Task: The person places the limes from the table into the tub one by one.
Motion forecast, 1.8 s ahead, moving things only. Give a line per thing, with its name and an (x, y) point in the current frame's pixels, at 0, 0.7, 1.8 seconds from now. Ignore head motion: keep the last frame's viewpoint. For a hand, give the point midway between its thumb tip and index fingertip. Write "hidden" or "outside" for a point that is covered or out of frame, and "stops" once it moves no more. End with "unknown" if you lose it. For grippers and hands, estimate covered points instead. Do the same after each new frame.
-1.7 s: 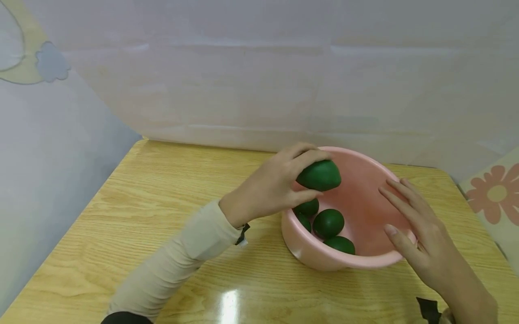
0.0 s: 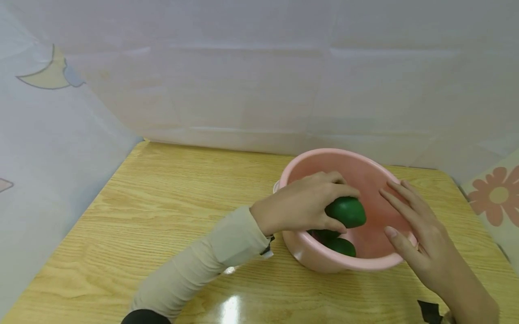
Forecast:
green lime: (345, 212) (348, 223) (334, 234)

